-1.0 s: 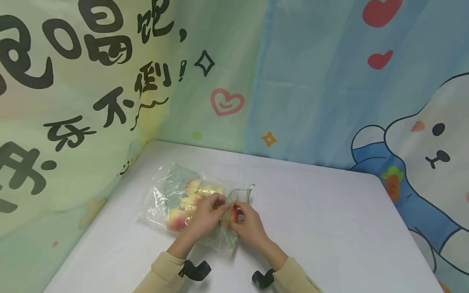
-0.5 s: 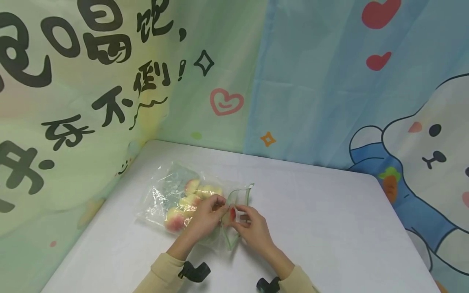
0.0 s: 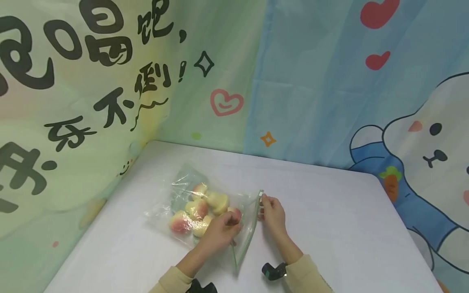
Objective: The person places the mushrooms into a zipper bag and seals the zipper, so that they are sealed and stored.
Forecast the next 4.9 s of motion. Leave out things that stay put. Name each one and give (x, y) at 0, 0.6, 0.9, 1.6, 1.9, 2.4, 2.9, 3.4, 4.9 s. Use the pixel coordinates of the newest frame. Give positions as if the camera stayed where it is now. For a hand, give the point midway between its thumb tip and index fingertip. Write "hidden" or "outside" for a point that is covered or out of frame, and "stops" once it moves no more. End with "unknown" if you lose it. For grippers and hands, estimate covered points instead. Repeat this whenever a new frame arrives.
clear zipper bag of yellow-red produce: (207, 216) (212, 219) (218, 216) (229, 199) (232, 186) (255, 192) (251, 198) (246, 197) (245, 194)
yellow-red peach-like piece: (233, 216) (232, 222) (232, 225) (245, 217) (254, 197) (296, 191) hidden hidden hidden
left hand: (246, 222) (253, 210) (255, 178) (255, 148) (242, 128) (227, 138) (232, 147) (222, 146) (202, 143)
right hand: (266, 196) (263, 187) (257, 181) (255, 170) (267, 166) (278, 152) (241, 146) (232, 149) (272, 154)

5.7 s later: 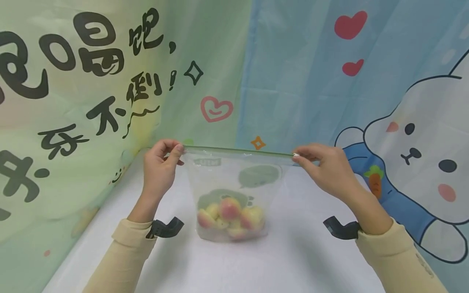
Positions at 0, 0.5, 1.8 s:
clear zipper bag of yellow-red produce: (234, 194) (235, 192) (225, 187)
left hand: (190, 147) (205, 162) (210, 195)
right hand: (299, 157) (299, 159) (254, 208)

